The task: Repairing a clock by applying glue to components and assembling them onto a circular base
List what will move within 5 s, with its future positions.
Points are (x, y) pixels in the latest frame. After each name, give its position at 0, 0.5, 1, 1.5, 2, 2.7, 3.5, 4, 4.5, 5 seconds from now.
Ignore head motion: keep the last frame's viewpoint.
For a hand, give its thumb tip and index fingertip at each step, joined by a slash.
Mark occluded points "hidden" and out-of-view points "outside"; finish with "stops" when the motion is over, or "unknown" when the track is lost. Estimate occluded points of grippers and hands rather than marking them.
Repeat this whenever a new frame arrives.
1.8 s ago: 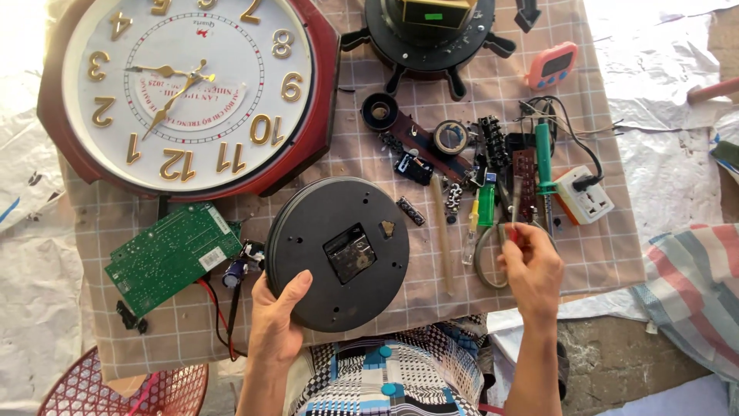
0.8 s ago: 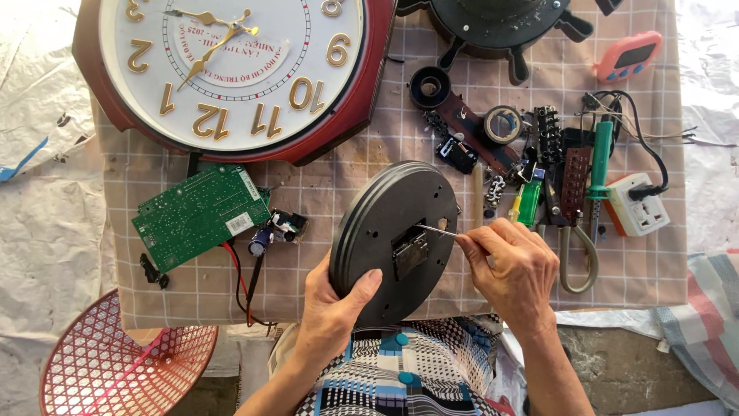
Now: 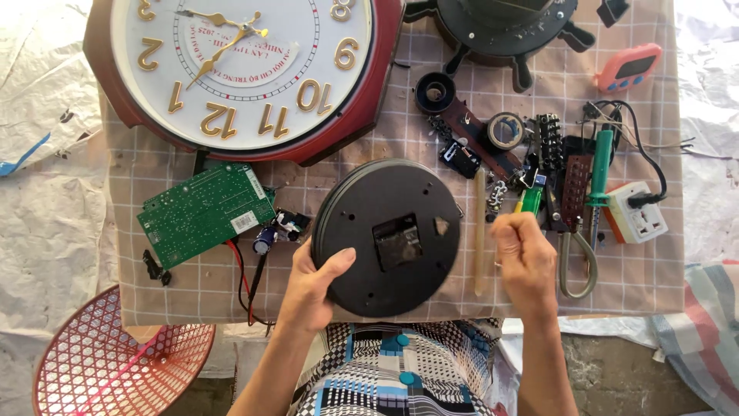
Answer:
round black clock: (387, 238) (414, 252) (411, 258) (411, 246) (408, 247) (424, 289) (425, 287) (413, 255) stops
small red-handled screwdriver: (518, 210) (501, 237) (500, 242) (502, 242) (492, 247) (497, 230) (483, 223) (440, 283) stops
left hand: (356, 253)/(349, 228) (386, 272)/(377, 244) (377, 271)/(375, 252) (396, 261)/(333, 196) (394, 258)/(335, 200) (416, 279)/(443, 226) (426, 248)/(448, 230) (400, 230)/(415, 195) (405, 220)/(417, 200) (402, 227)/(417, 202)
right hand: (493, 229)/(495, 238) (440, 257)/(491, 241) (438, 255)/(486, 246) (446, 250)/(489, 248) (439, 255)/(482, 251) (477, 234)/(479, 220) (461, 235)/(464, 214) (446, 259)/(433, 255) (451, 268)/(425, 250) (447, 265)/(425, 249)

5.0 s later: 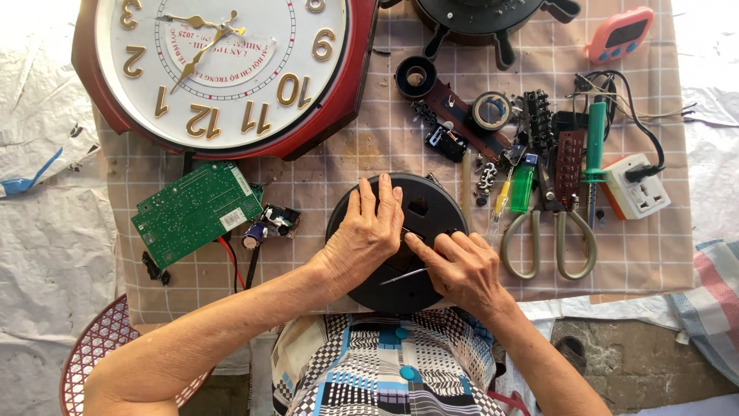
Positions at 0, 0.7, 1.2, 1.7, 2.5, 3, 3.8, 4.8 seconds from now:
round black clock: (397, 243) (401, 244) (398, 243) (399, 243) (399, 244) (397, 239) (397, 239) (393, 218)
small red-handled screwdriver: (421, 270) (421, 271) (421, 272) (421, 271) (420, 272) (554, 199) (474, 194) (474, 192)
left hand: (385, 215)/(398, 189) (387, 225)/(396, 194) (394, 222)/(397, 221) (401, 218)/(398, 219) (398, 223)/(396, 212) (341, 248)/(327, 216) (334, 278)/(311, 238) (365, 241)/(333, 213)
right hand: (432, 251)/(407, 236) (431, 254)/(408, 237) (436, 254)/(406, 236) (434, 253)/(407, 238) (433, 254)/(408, 238) (544, 195)/(544, 194) (466, 209)/(468, 198) (453, 215)/(467, 205)

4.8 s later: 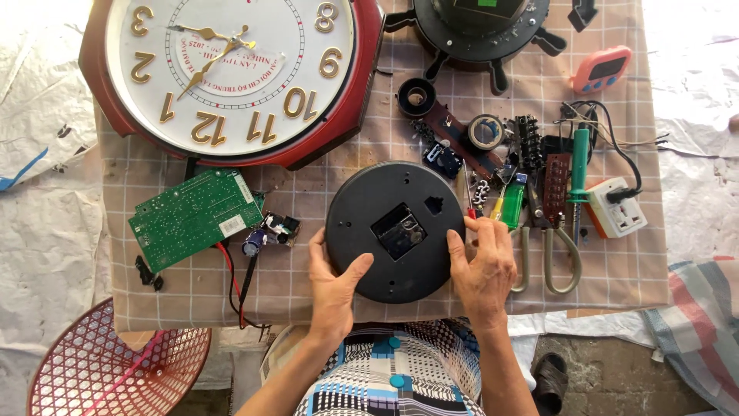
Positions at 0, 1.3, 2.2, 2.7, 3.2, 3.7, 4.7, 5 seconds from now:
round black clock: (395, 232) (372, 276) (375, 276) (373, 278) (379, 278) (356, 275) (357, 278) (366, 266)
AA battery: (436, 200) (436, 200) (436, 200) (436, 200) (436, 200) (434, 200) (354, 266) (363, 253)
left hand: (368, 253)/(335, 225) (358, 287)/(304, 251) (364, 288)/(317, 240) (360, 287)/(316, 241) (343, 302)/(345, 272) (328, 306)/(331, 274) (334, 313)/(343, 279) (342, 292)/(350, 264)
right hand: (452, 231)/(465, 222) (391, 287)/(435, 222) (391, 284)/(429, 222) (391, 281)/(426, 223) (421, 261)/(440, 224) (433, 207)/(435, 191) (373, 262)/(360, 259) (386, 261)/(373, 247)

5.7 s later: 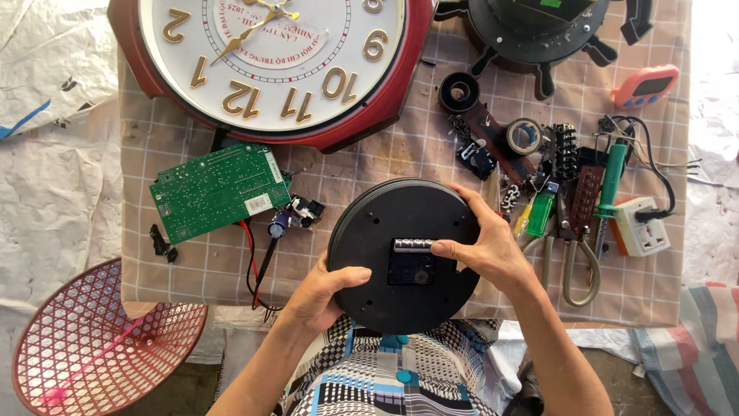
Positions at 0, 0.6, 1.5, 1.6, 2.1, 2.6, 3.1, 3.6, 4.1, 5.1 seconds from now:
round black clock: (404, 255) (403, 250) (403, 246) (405, 248) (405, 248) (408, 255) (404, 250) (406, 248) (402, 245) (410, 234)
AA battery: (413, 245) (415, 242) (402, 237) (403, 239) (402, 238) (419, 250) (416, 237) (406, 234) (400, 228) (406, 219)
left hand: (365, 277)/(364, 250) (383, 257)/(365, 215) (397, 240)/(353, 194) (397, 241)/(354, 194) (399, 241)/(353, 197) (367, 263)/(365, 212) (378, 247)/(371, 214) (384, 245)/(376, 211) (374, 229)/(352, 200) (366, 205)/(359, 190)
right hand: (426, 250)/(444, 184) (419, 247)/(446, 185) (412, 242)/(444, 192) (419, 238)/(443, 189) (410, 244)/(445, 190) (422, 239)/(453, 184) (423, 242)/(425, 227) (416, 235)/(409, 236) (410, 231)/(404, 227) (429, 226)/(415, 214)

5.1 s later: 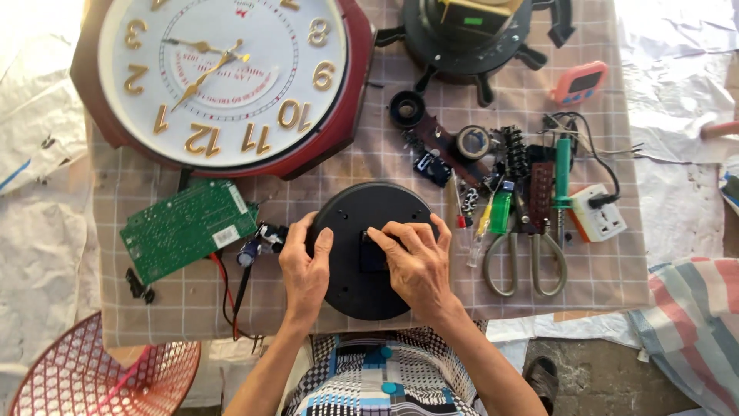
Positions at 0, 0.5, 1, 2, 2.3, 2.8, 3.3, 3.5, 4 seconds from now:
round black clock: (374, 250) (383, 233) stops
AA battery: (367, 236) (376, 216) (386, 216) stops
left hand: (326, 228)/(319, 214) (338, 207)/(324, 194) (336, 208)/(322, 191) (311, 263)/(300, 241) (305, 262)/(295, 239) (308, 259)/(300, 238) (312, 259)/(305, 237) (313, 258)/(306, 235) (335, 237)/(321, 211)
right hand: (387, 241)/(371, 230) (394, 228)/(381, 213) (434, 220)/(417, 204) (495, 269)/(496, 256) (484, 268)/(482, 253) (473, 258)/(466, 246) (443, 265)/(456, 242) (441, 266)/(455, 241) (485, 265)/(495, 248)

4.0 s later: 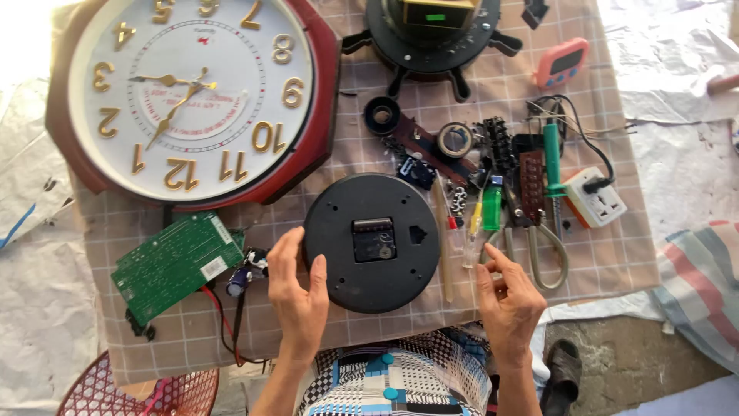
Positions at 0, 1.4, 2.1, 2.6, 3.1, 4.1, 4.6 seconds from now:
round black clock: (371, 243) (273, 280) (280, 283) (295, 280) (302, 278) (344, 266) (341, 269)
small red-handled screwdriver: (451, 220) (449, 217) (438, 236) (436, 237) (507, 230) stops
AA battery: (372, 225) (267, 265) (276, 266) (294, 266) (303, 262) (344, 250) (340, 252)
translucent glue stick: (445, 243) (445, 243) (433, 222) (441, 227) (512, 218) (505, 186) (491, 223)
left hand: (317, 257)/(300, 232) (214, 330)/(179, 294) (220, 329)/(187, 290) (235, 324)/(204, 284) (245, 317)/(214, 279) (294, 295)/(267, 259) (289, 297)/(265, 264)
right hand: (477, 266)/(486, 248) (457, 235)/(461, 234) (441, 254)/(450, 246) (440, 250)/(449, 255) (508, 242)/(511, 245) (465, 202)/(465, 197) (413, 188)/(422, 173)

